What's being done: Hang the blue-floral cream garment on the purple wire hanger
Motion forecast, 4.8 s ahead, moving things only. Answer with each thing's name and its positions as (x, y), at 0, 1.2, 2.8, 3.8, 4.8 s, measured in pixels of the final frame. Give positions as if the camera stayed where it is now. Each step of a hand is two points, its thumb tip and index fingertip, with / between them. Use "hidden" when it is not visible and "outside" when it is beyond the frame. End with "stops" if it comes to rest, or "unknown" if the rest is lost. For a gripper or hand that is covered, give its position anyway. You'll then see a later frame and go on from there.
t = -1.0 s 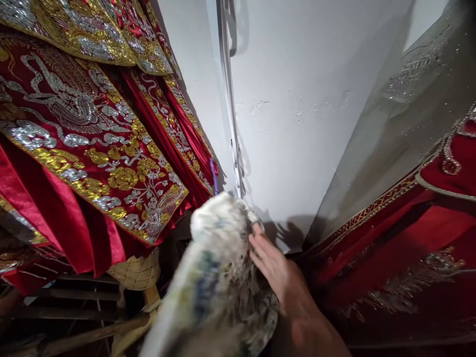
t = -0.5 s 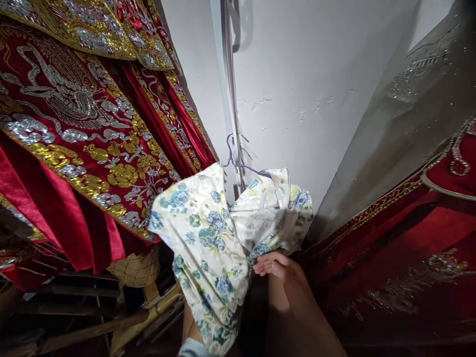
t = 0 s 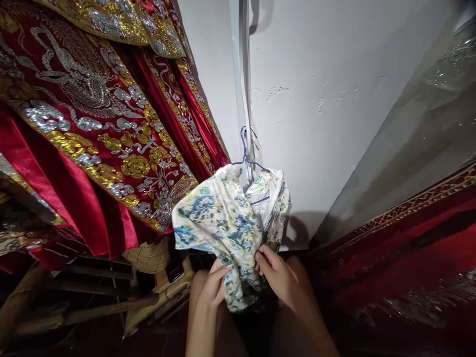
blue-floral cream garment: (234, 226) (257, 215) (245, 214) (268, 267) (249, 230)
left hand: (233, 258)/(234, 249) (246, 259)/(242, 250) (188, 201)/(190, 201) (262, 235)/(268, 232) (208, 212)/(205, 218)
right hand: (255, 253)/(255, 264) (255, 260)/(255, 273) (253, 230)/(254, 240) (263, 246)/(260, 244) (270, 197)/(272, 200)

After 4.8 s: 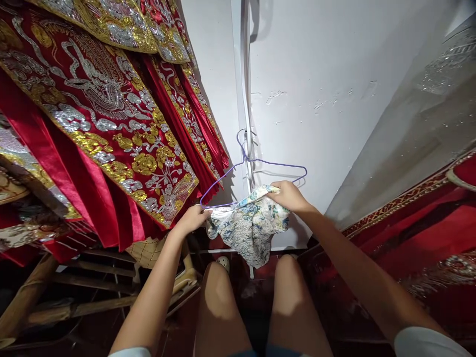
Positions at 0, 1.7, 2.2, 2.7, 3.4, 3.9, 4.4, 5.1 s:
blue-floral cream garment: (249, 226) hidden (246, 214) (247, 236) (242, 252) (252, 228) (242, 217) (253, 213)
purple wire hanger: (250, 177) hidden (246, 163) (201, 190) (230, 180) (251, 173) stops

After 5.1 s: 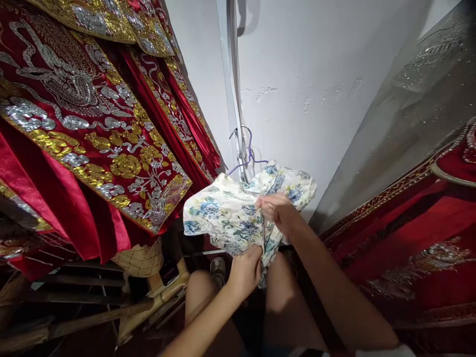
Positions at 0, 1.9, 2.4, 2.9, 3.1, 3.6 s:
blue-floral cream garment: (247, 213) (269, 231) (249, 267) (248, 238) (242, 232) (248, 234)
left hand: (255, 259)/(263, 261) (249, 217)/(253, 218) (253, 234)/(251, 222) unknown
right hand: (257, 196)/(259, 208) (265, 243)/(269, 250) (256, 232)/(265, 240) (263, 185)/(264, 184) (262, 187)/(263, 194) (274, 205)/(270, 206)

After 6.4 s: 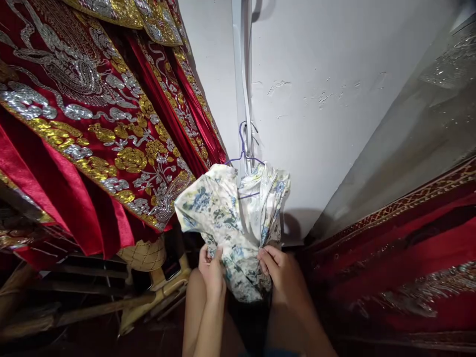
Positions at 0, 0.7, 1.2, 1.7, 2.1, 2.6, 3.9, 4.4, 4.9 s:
blue-floral cream garment: (237, 223) (244, 222) (245, 218) (251, 211) (272, 241) (254, 250) (253, 224) (249, 224) (245, 224)
purple wire hanger: (245, 172) (245, 172) (245, 172) (245, 172) (245, 172) (245, 172) (253, 171) (250, 165) (248, 158)
left hand: (221, 248)/(212, 246) (257, 254)/(258, 259) (245, 177)/(247, 181) (205, 212)/(209, 218) (267, 224)/(272, 229) (240, 253)/(233, 261) (215, 187)/(215, 182) unknown
right hand: (258, 250)/(260, 266) (250, 165)/(251, 178) (246, 186)/(249, 195) (250, 231)/(253, 242) (275, 225)/(258, 231) (263, 200)/(253, 189) (289, 176)/(283, 165) unknown

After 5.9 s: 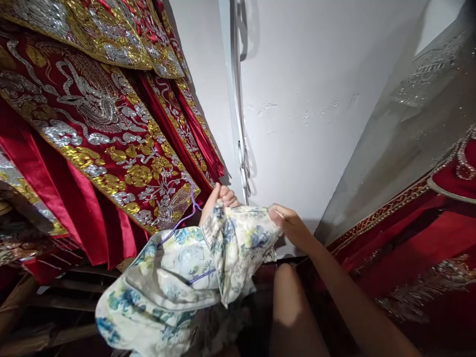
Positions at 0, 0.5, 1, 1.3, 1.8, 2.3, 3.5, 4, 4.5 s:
blue-floral cream garment: (193, 273) (249, 225) (239, 222) (245, 232) (238, 231) (250, 219) (254, 216) (272, 257) (260, 263)
purple wire hanger: (190, 243) (249, 163) (244, 186) stops
left hand: (218, 178)/(222, 196) (193, 217)/(216, 214) (223, 235)/(221, 230) (217, 254)/(217, 251) (240, 265)/(234, 253) (252, 263)/(255, 270) unknown
right hand: (268, 211)/(265, 216) (323, 172)/(319, 176) (319, 179)/(309, 185) (320, 206)/(309, 212) (250, 256)/(253, 274) (252, 239)/(250, 252) (260, 229)/(261, 240) (275, 220)/(261, 231) (258, 243)/(262, 245)

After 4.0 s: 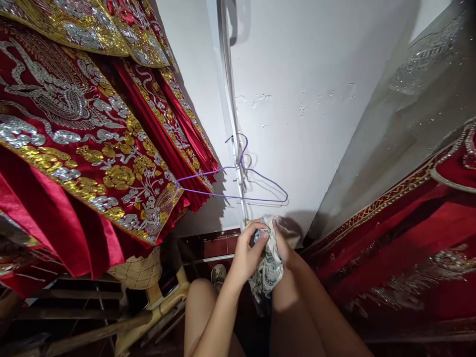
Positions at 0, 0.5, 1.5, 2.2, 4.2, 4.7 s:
blue-floral cream garment: (269, 256) (257, 264) (242, 237) (256, 236) (229, 246) (236, 234)
purple wire hanger: (237, 183) (237, 183) (237, 183) (253, 185) hidden (241, 190)
left hand: (265, 231)/(268, 229) (248, 254)/(251, 254) (212, 203)/(214, 202) (210, 184)/(213, 185) unknown
right hand: (272, 218)/(257, 229) (254, 243)/(259, 245) (277, 218)/(274, 221) (313, 209)/(302, 190) (273, 264)/(259, 266) (254, 259)/(255, 277)

